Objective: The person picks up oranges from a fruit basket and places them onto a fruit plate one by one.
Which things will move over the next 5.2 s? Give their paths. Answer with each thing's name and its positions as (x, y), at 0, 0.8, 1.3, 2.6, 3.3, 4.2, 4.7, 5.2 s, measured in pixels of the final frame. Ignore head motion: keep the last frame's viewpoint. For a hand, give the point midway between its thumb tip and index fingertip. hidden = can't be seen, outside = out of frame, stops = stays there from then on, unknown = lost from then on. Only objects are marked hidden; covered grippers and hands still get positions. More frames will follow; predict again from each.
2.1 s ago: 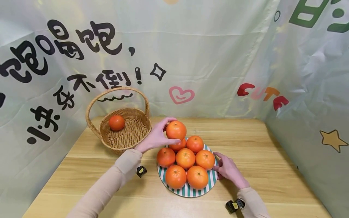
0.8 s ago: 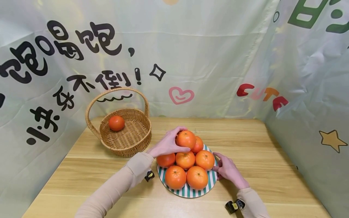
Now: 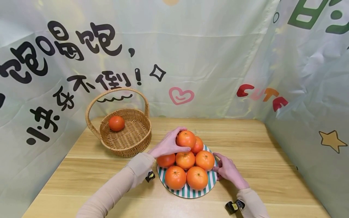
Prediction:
left hand: (192, 139) (193, 140) (193, 139) (160, 115) (131, 118) (124, 121) (122, 125) (123, 127)

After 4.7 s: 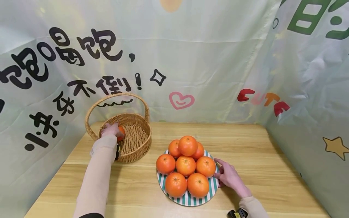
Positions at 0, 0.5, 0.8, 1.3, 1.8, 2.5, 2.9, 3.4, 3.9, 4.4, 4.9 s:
reddish orange: (119, 133) (119, 135) (120, 133) (125, 127) (131, 126) (148, 134) (163, 146) (180, 160) (186, 168) stops
left hand: (122, 130) (123, 132) (124, 131) (129, 126) (137, 124) (155, 133) (170, 146) (187, 159) (194, 166) stops

